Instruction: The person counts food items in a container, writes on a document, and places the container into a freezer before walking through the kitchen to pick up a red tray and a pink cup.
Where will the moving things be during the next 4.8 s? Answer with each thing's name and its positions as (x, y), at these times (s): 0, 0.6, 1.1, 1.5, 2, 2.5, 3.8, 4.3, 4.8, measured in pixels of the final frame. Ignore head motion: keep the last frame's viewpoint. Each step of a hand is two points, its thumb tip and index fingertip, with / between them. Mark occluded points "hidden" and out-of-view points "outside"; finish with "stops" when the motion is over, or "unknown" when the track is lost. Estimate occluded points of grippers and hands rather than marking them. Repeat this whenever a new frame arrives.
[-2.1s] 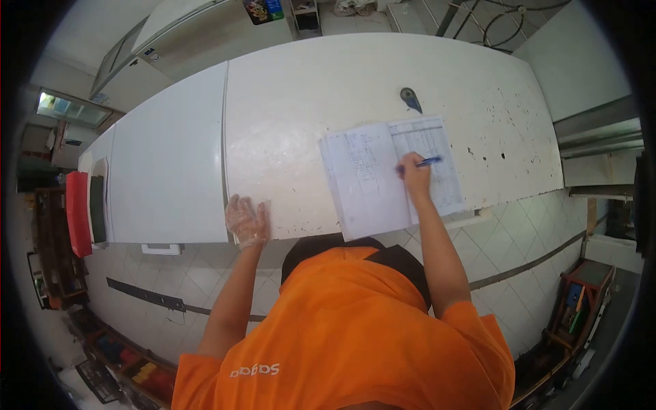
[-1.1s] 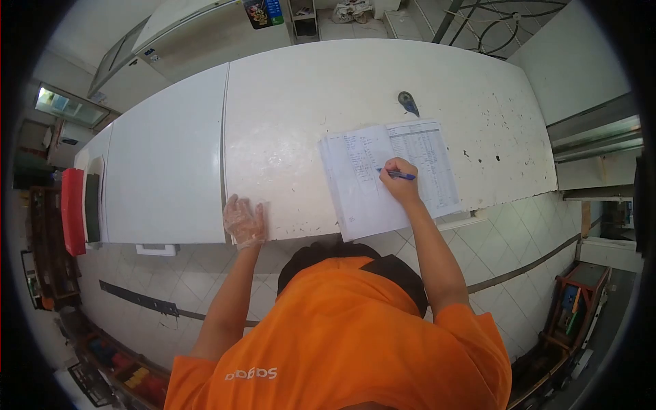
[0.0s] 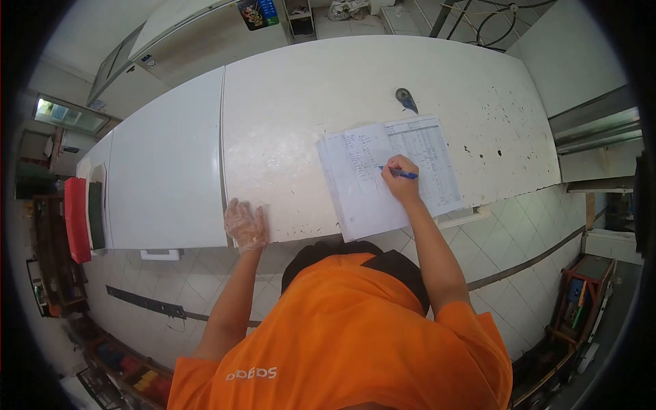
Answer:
blue pen: (399, 171) (404, 170) (413, 163) stops
left hand: (259, 209)/(246, 204) (259, 208)/(246, 204) (259, 211)/(240, 205) (236, 265)/(217, 251) (178, 378)/(153, 365) (257, 404)/(229, 389) (625, 199)/(625, 176) (612, 182)/(601, 166) (596, 94)/(583, 82)
right hand: (386, 167)/(391, 168) (391, 162)/(395, 166) (337, 173)/(352, 176) outside outside outside unknown

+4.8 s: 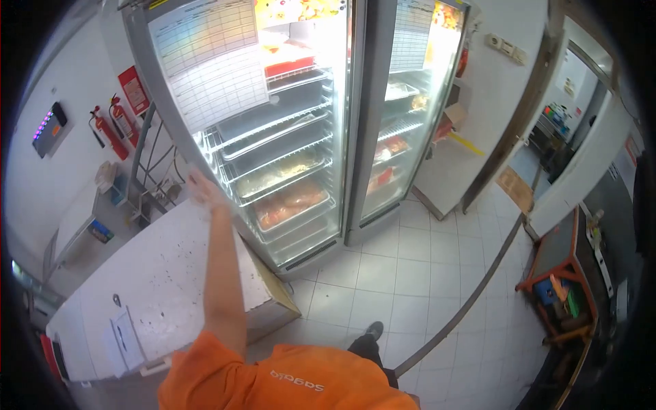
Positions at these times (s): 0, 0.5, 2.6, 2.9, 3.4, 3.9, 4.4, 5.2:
left hand: (192, 170)/(185, 174) (200, 174)/(202, 178) (518, 192)/(515, 195) (545, 172)/(542, 172) (515, 158)/(511, 160) (521, 147)/(518, 148) (540, 131)/(537, 131) (555, 134)/(553, 135)
right hand: (400, 389)/(397, 391) (453, 240)/(452, 243) (539, 215)/(538, 218) (556, 205)/(554, 207) (553, 168)/(552, 170) (554, 147)/(553, 149) (571, 159)/(571, 160) (599, 133)/(600, 138)

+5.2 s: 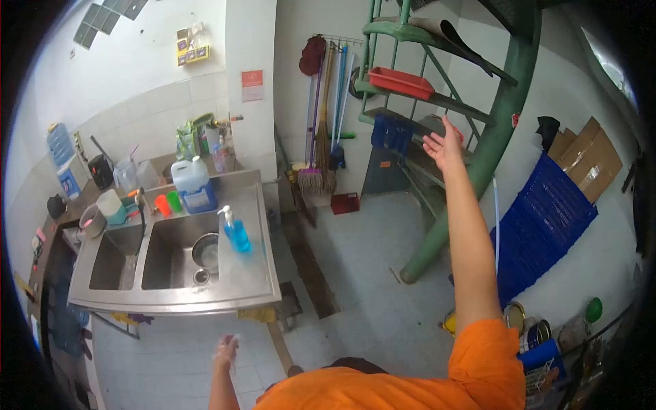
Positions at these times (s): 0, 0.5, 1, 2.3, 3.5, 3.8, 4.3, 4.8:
red plastic tray: (401, 83) (399, 85) (255, 139) hidden hidden hidden hidden hidden
pink plastic cup: (40, 235) (40, 235) (40, 235) (40, 235) (40, 235) (40, 235) (40, 232) (23, 224)
left hand: (237, 341)/(234, 340) outside outside unknown
right hand: (444, 116)/(443, 125) (423, 94)/(422, 90) (321, 167)/(329, 154) (65, 330)/(69, 329) (39, 257)/(39, 250) (36, 260)/(35, 253) (39, 236)/(41, 228) (23, 229)/(23, 221)

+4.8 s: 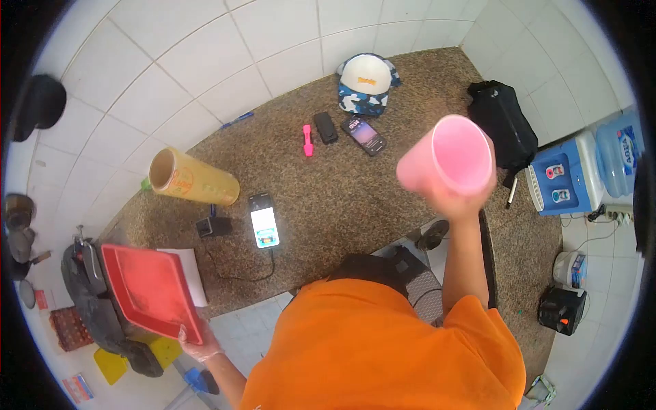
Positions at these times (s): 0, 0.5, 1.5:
pink plastic cup: (447, 158) (523, 331) (507, 247)
left hand: (182, 329)/(174, 317) (167, 318)/(168, 311) (169, 326)/(170, 319)
right hand: (417, 177)/(457, 126) (543, 391)/(556, 349) (484, 256)/(522, 184)

